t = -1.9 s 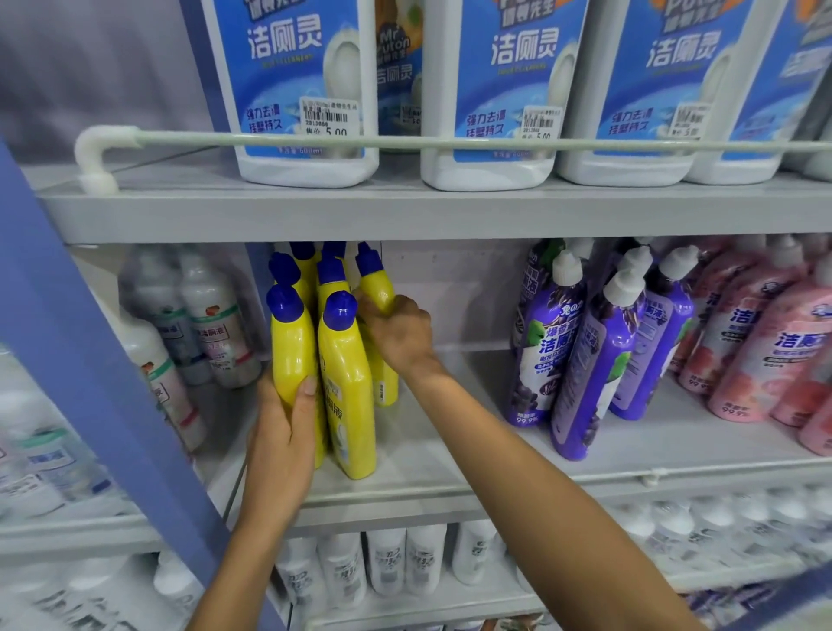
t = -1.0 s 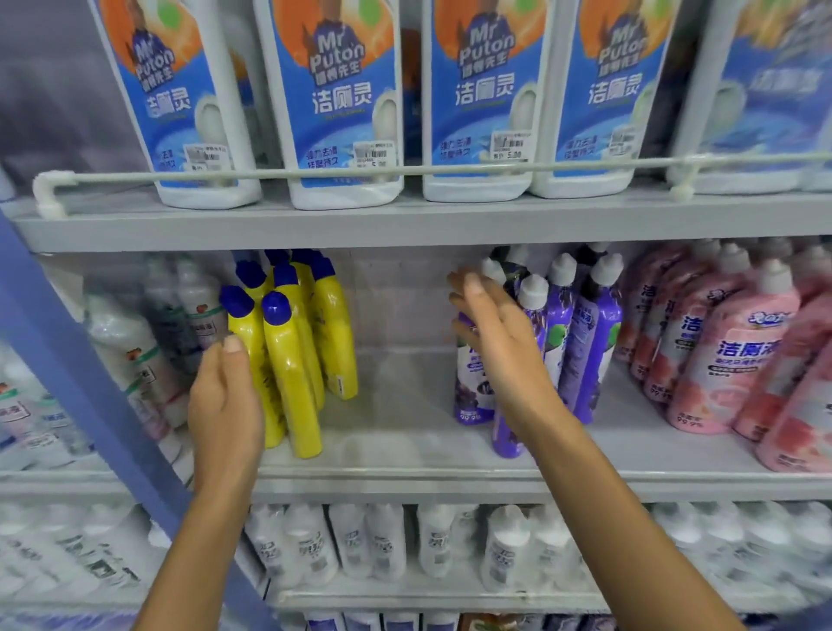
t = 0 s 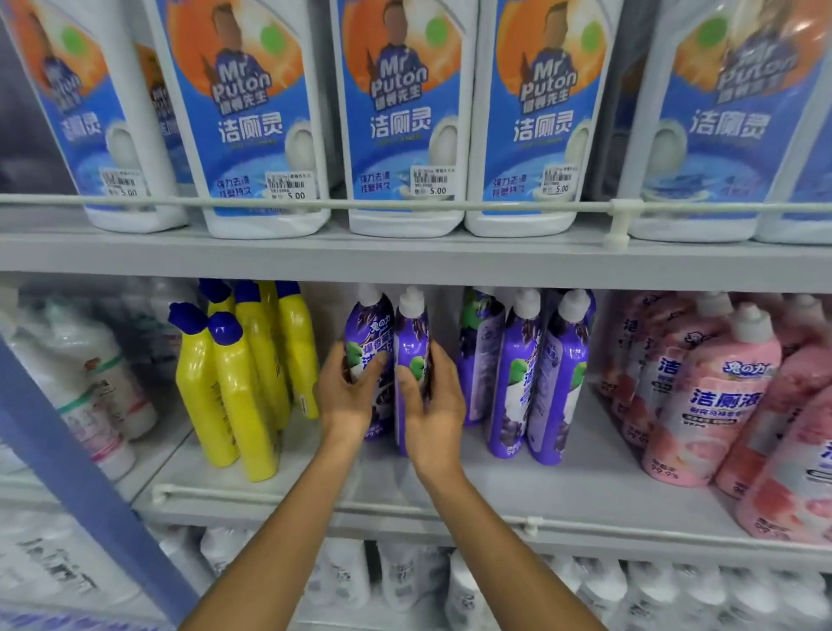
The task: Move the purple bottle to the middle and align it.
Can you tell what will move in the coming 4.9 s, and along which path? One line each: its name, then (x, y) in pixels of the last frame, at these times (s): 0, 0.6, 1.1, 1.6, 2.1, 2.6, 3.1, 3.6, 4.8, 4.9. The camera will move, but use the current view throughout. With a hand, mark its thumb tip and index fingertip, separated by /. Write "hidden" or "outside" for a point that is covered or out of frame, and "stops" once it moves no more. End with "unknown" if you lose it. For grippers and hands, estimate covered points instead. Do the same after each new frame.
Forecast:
purple bottle with white cap: (369, 362) (360, 336) (364, 285) (364, 285) (364, 285) (364, 285) (364, 285) (364, 285) (364, 285) hidden
purple bottle with white cap: (412, 371) (394, 344) (401, 297) stops
purple bottle with white cap: (515, 377) (515, 377) (515, 377) (515, 377) (515, 377) (515, 377) (438, 385) (414, 379) stops
purple bottle with white cap: (559, 380) (559, 380) (559, 380) (550, 415) (400, 380) (380, 371) stops
purple bottle with white cap: (478, 354) (478, 354) (478, 354) (447, 374) (351, 377) (340, 364) stops
purple bottle with white cap: (471, 322) (471, 322) (471, 322) (471, 322) (471, 322) (471, 322) (471, 322) (471, 322) (615, 382) (618, 382)
purple bottle with white cap: (585, 310) (585, 310) (585, 310) (585, 310) (585, 310) (585, 310) (585, 310) (585, 310) (585, 310) (564, 340)
left hand: (383, 354)/(369, 353) (368, 326)/(359, 324) (447, 315)/(438, 298) (458, 367)/(445, 350) (363, 365)/(342, 341) (352, 363)/(341, 358) (356, 364)/(343, 350) (348, 357)/(338, 341) (575, 333)/(534, 304) (590, 321)/(550, 298)
right hand: (403, 365)/(422, 339) (391, 338)/(413, 317) (626, 330)/(637, 307) (549, 402)/(557, 374) (391, 374)/(411, 348) (514, 356)/(557, 329) (439, 382)/(452, 360) (479, 333)/(507, 326) (600, 415)/(611, 408) (601, 415)/(610, 405)

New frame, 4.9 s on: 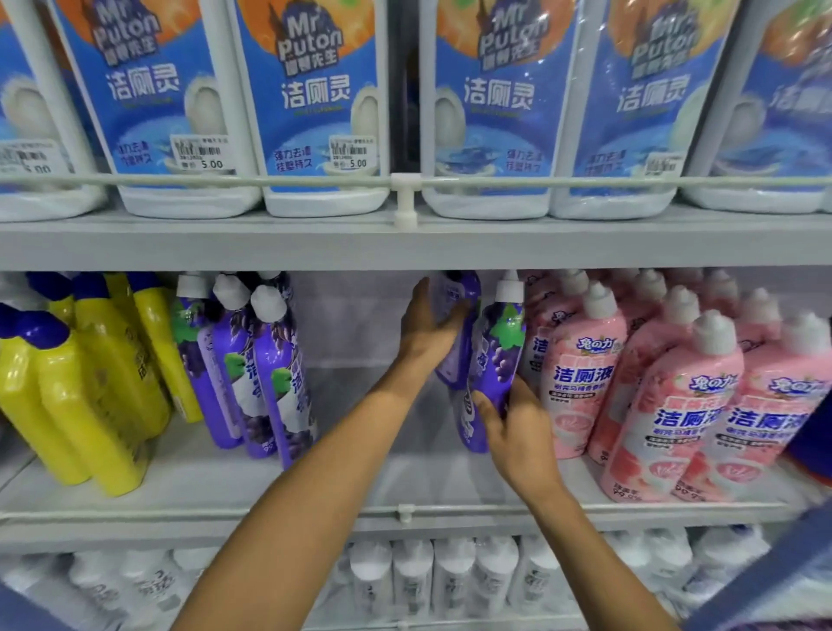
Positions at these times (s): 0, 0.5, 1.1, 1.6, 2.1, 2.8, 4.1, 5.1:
purple bottle with white cap: (493, 364) (487, 357) (452, 335) (441, 327) (423, 326) (420, 325) (433, 324) (375, 312)
purple bottle with white cap: (454, 325) (422, 343) (396, 338) (387, 324) (373, 324) (372, 323) (378, 325) (318, 317)
left hand: (469, 305)/(436, 283) (431, 329)/(430, 313) (397, 364)/(390, 331) (381, 358)/(382, 328) (362, 346)/(365, 328) (353, 325)/(350, 325) (350, 330)/(374, 336) (203, 349)/(176, 337)
right hand: (480, 398)/(491, 387) (471, 394)/(484, 379) (449, 368)/(444, 337) (444, 371)/(437, 331) (424, 361)/(429, 329) (439, 316)/(438, 320) (460, 328)/(455, 324) (235, 362)/(283, 311)

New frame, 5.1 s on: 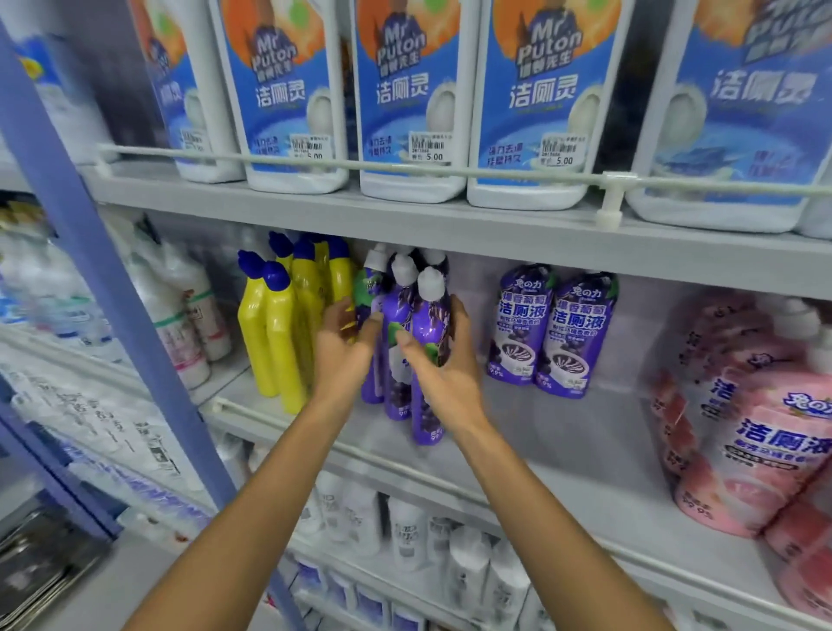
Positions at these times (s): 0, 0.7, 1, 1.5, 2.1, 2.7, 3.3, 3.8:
purple bottle with white cap: (430, 358) (506, 368) (550, 371) (578, 363) (578, 344) stops
purple bottle with white cap: (399, 341) (412, 330) (475, 350) (504, 342) (517, 331) (517, 330) (518, 322) (518, 322)
left hand: (375, 314)/(356, 300) (425, 351)/(401, 339) (470, 366)/(463, 352) (505, 361)/(495, 337) (516, 343)/(507, 319) (513, 342)/(505, 321) (476, 305)/(470, 286) (400, 309)/(374, 298)
right hand: (401, 329)/(445, 294) (480, 363)/(527, 313) (510, 374)/(581, 318) (537, 364)/(611, 352) (555, 370)/(590, 361) (556, 364)/(590, 352) (561, 366)/(591, 354) (562, 369)/(591, 359)

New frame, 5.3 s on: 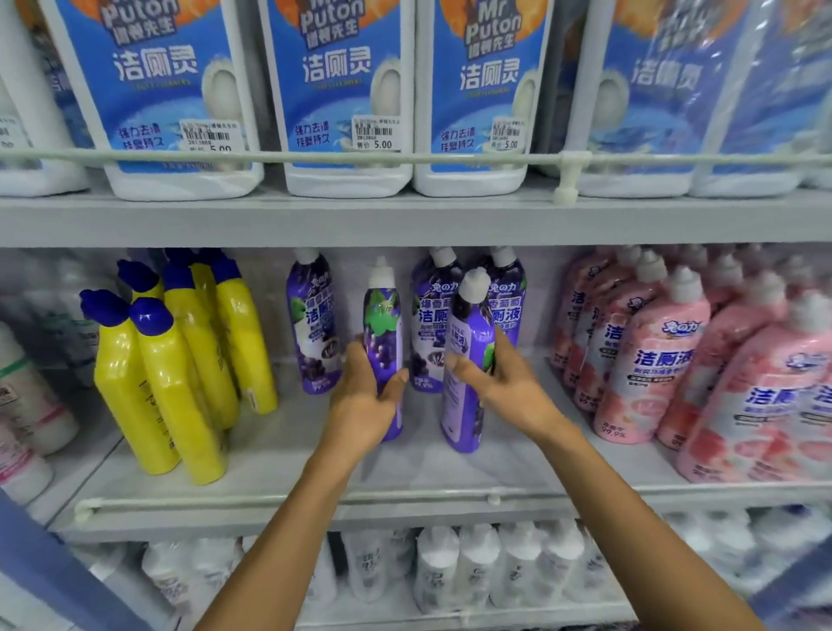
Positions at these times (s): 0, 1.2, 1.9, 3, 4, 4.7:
purple bottle with white cap: (467, 362) (521, 343) (505, 333) (488, 333) stops
purple bottle with white cap: (383, 349) (435, 337) (440, 333) (431, 334) (431, 332) hidden
left hand: (400, 371)/(368, 347) (482, 336)/(417, 324) (465, 351)/(425, 340) (398, 286)/(435, 296) (446, 346)/(424, 316) (328, 321)/(314, 306)
right hand: (449, 357)/(456, 334) (505, 366)/(528, 334) (489, 354)/(515, 320) (523, 292)/(475, 313) (516, 309)/(481, 315) (495, 330)/(486, 322)

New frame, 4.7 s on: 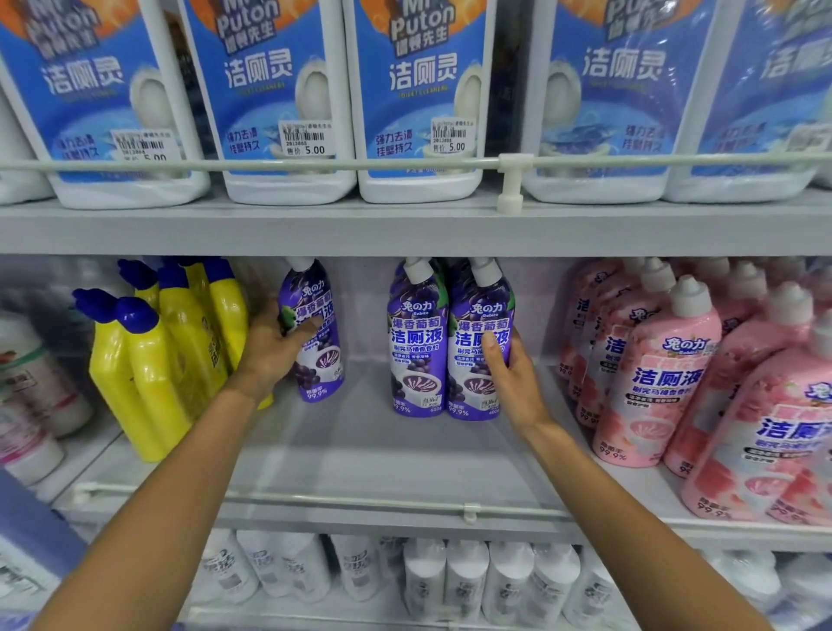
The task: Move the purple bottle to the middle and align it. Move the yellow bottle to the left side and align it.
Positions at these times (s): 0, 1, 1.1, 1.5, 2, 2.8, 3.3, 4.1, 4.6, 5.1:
purple bottle with white cap: (312, 329) (416, 360) stops
yellow bottle with blue cap: (231, 319) (231, 319) (231, 319) (231, 319) (231, 319) (231, 319) (231, 319) (231, 319) (231, 319) (223, 339)
left hand: (318, 322)/(306, 307) (434, 388)/(404, 338) (434, 388)/(402, 336) (431, 420)/(408, 351) (364, 253)/(378, 269) (437, 385)/(411, 327) (436, 395)/(410, 334) (367, 353)/(334, 325) (164, 389)/(118, 350) (182, 387)/(148, 363)
right hand: (483, 338)/(477, 329) (470, 368)/(489, 333) (464, 378)/(488, 336) (468, 383)/(489, 338) (526, 264)/(495, 278) (484, 341)/(489, 328) (484, 344)/(491, 331) (521, 342)/(521, 323) (406, 308)/(415, 262) (201, 308)/(225, 303)

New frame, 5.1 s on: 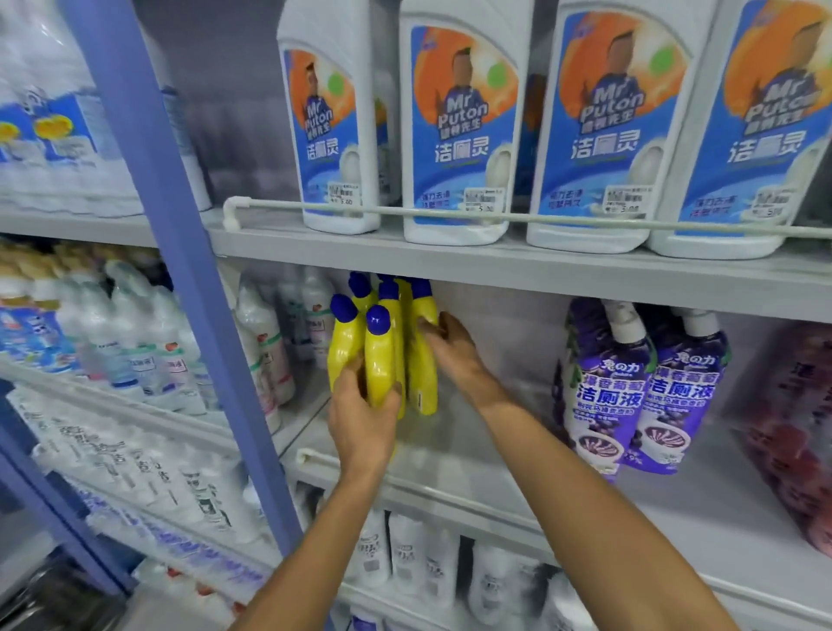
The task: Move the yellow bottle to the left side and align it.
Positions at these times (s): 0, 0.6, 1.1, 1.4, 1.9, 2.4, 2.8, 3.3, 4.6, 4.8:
yellow bottle with blue cap: (422, 349) (498, 377) (501, 379) (503, 366) (500, 361) (504, 358) (507, 359) (502, 343) stops
yellow bottle with blue cap: (381, 364) (419, 375) (445, 356) (447, 355) (447, 351) (448, 353) (448, 340) stops
left hand: (396, 386)/(371, 361) (423, 380)/(419, 356) (457, 365)/(436, 357) (461, 338)/(456, 315) (476, 335)/(449, 312) (461, 326)/(447, 322) (463, 319)/(439, 313) (461, 314)/(435, 311) (459, 325)/(428, 313) (456, 321)/(425, 308)
right hand: (413, 320)/(421, 317) (481, 378)/(497, 377) (485, 382)/(499, 376) (486, 372)/(507, 372) (491, 336)/(520, 310) (484, 325)/(517, 328) (474, 342)/(527, 347) (482, 332)/(521, 324) (490, 341)/(514, 341) (494, 342)/(513, 341)

